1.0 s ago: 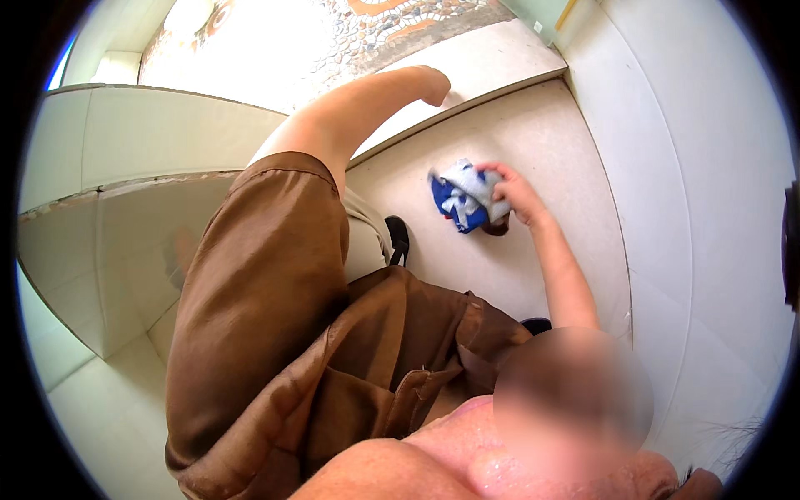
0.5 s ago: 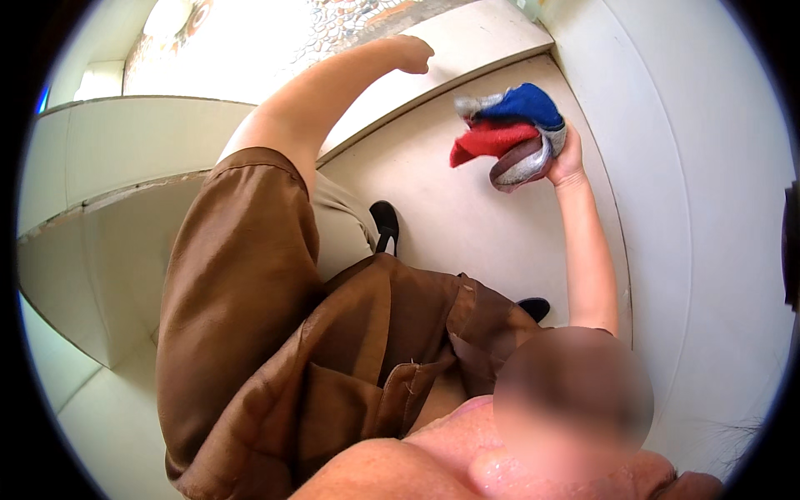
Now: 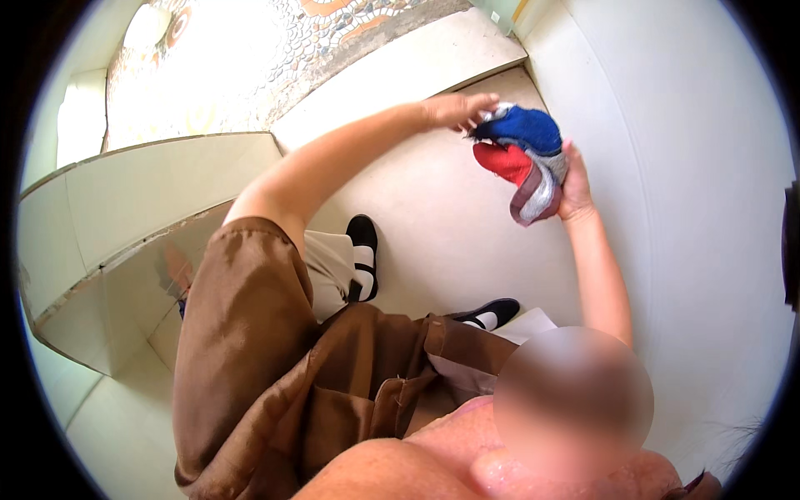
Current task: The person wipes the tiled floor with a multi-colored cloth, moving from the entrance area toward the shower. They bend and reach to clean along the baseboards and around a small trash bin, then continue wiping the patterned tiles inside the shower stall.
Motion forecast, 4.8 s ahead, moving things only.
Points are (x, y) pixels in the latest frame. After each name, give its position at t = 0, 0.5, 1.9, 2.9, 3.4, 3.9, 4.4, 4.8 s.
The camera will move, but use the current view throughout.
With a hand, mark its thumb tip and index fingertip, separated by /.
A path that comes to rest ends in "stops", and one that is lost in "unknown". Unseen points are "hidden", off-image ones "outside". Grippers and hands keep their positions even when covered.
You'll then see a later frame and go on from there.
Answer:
blue, red and gray cloth: (525, 159) (538, 242) hidden hidden hidden hidden hidden outside
left hand: (497, 97)/(495, 114) (526, 235)/(503, 224) (294, 450)/(306, 450) (259, 435)/(279, 432) (308, 442)/(326, 434) (360, 441)/(379, 436) (376, 434)/(397, 432) (250, 451)/(276, 447)
right hand: (568, 137)/(529, 131) (559, 209)/(535, 215) unknown

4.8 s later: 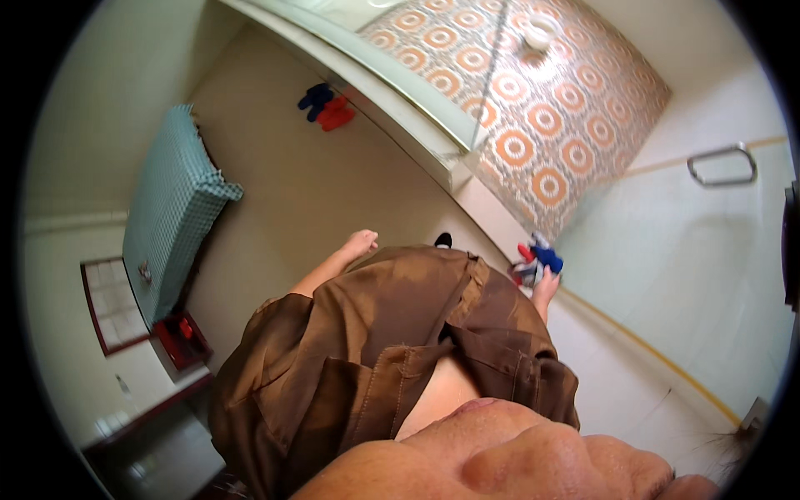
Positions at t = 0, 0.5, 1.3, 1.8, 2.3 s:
blue, red and gray cloth: (536, 261) (568, 233) (584, 167) (598, 118) (610, 95)
left hand: (375, 232)/(376, 240) (428, 210)/(430, 215) (522, 153)/(520, 164) (515, 115)/(516, 125) (498, 89)/(500, 98)
right hand: (547, 267)/(550, 260) (582, 237)/(583, 230) (594, 163)/(593, 162) (606, 115)/(603, 117) (611, 87)/(607, 89)

